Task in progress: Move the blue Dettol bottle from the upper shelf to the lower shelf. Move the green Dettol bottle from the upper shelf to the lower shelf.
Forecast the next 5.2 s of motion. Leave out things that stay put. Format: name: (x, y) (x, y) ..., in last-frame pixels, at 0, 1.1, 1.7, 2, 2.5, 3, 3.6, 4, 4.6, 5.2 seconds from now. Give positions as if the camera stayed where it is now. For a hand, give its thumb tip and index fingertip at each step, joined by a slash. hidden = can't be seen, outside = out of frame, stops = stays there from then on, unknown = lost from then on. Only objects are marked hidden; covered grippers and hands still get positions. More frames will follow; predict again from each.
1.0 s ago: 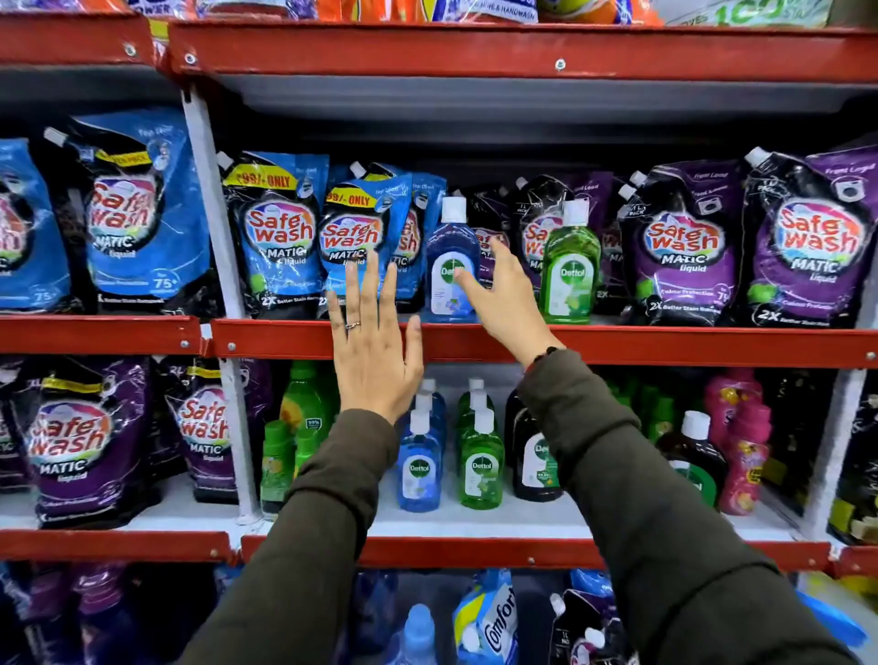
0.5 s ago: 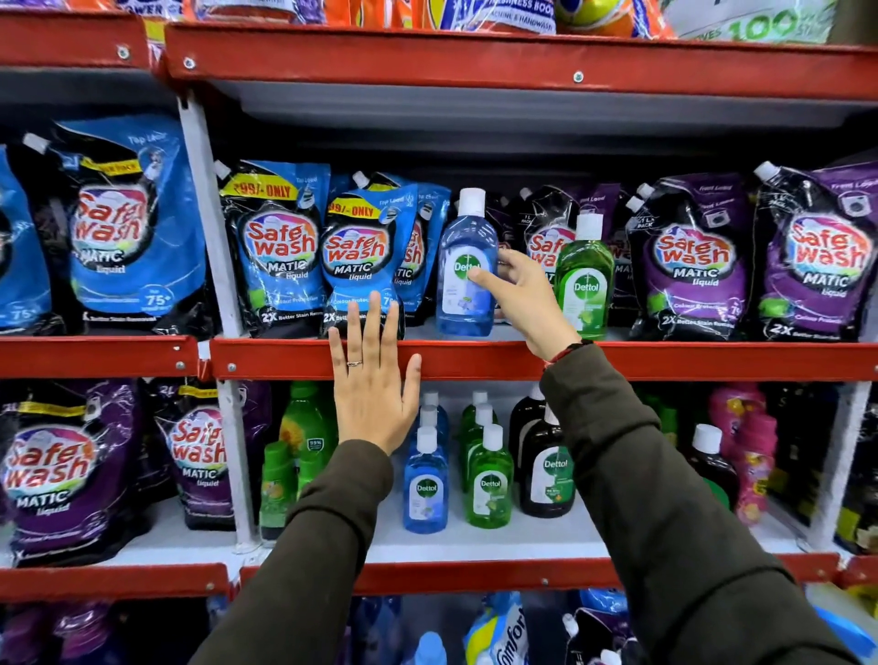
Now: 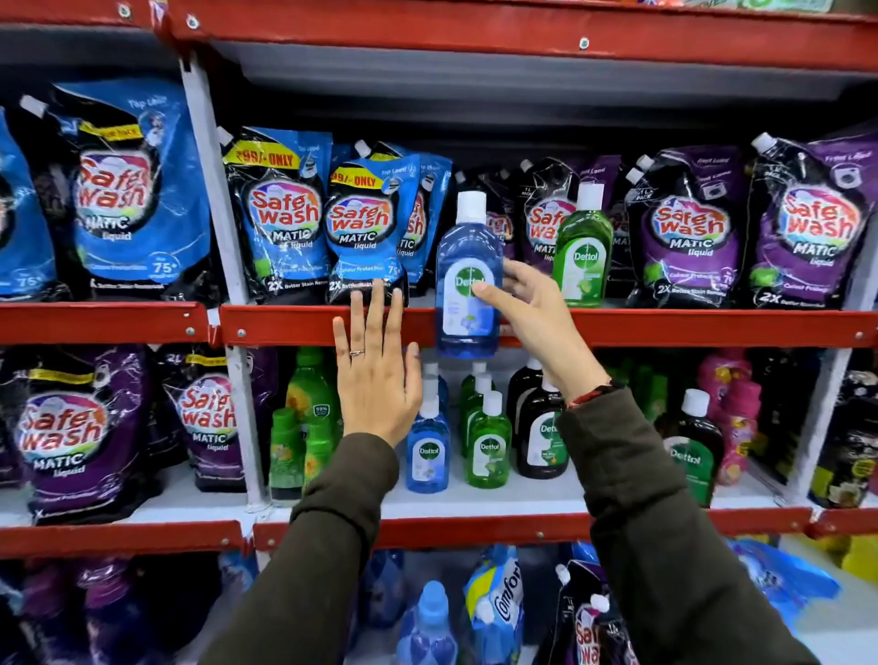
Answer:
blue Dettol bottle: (468, 280) (427, 469) (436, 460) stops
green Dettol bottle: (583, 251) (583, 251) (583, 251) (583, 251) (583, 251) (579, 245) (579, 285) (551, 402) (506, 465) (499, 464)
left hand: (408, 344)/(388, 291) (401, 538)/(390, 514) (399, 520)/(382, 480) (449, 443)/(425, 397) (503, 350)/(477, 299) (500, 349)/(479, 298) (503, 392)/(482, 339) (509, 497)/(488, 444) (494, 555)/(476, 516) (493, 553)/(476, 517)
right hand: (476, 286)/(478, 266) (436, 480)/(445, 456) (461, 465)/(466, 441) (509, 410)/(512, 387) (601, 269)/(630, 239) (584, 252)/(598, 233) (590, 292)/(594, 266) (561, 415)/(562, 388) (518, 479)/(524, 457) (511, 478)/(516, 454)

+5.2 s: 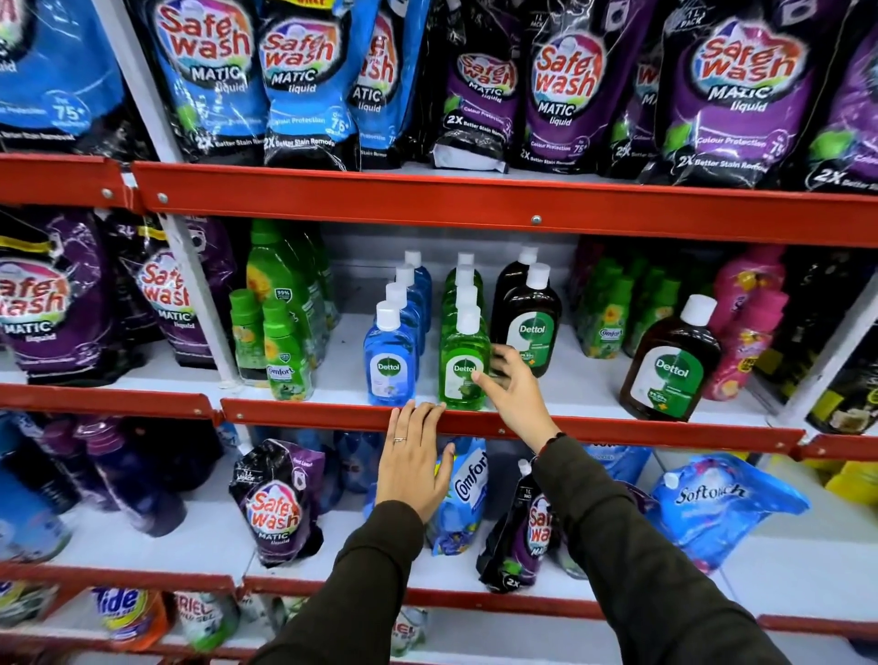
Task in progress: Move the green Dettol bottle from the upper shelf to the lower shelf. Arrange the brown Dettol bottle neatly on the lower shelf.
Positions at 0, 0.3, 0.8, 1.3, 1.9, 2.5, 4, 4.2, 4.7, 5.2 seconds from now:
brown Dettol bottle: (669, 363) (669, 363) (674, 364) (626, 357) (542, 357) stops
left hand: (448, 444)/(437, 410) (449, 443)/(437, 410) (451, 443)/(434, 412) (451, 444)/(435, 411) (449, 446)/(437, 409) (503, 435)/(498, 391) (448, 375)/(428, 352) (444, 373)/(435, 351) (445, 378)/(432, 352) (356, 362)/(349, 342)
right hand: (476, 376)/(487, 353) (522, 361)/(537, 333) (650, 356)/(727, 353) (604, 357)/(630, 345) (525, 368)/(544, 345) (558, 354)/(585, 334) (489, 379)/(492, 362) (484, 371)/(484, 362) (490, 373)/(487, 362) (420, 368)/(423, 358)

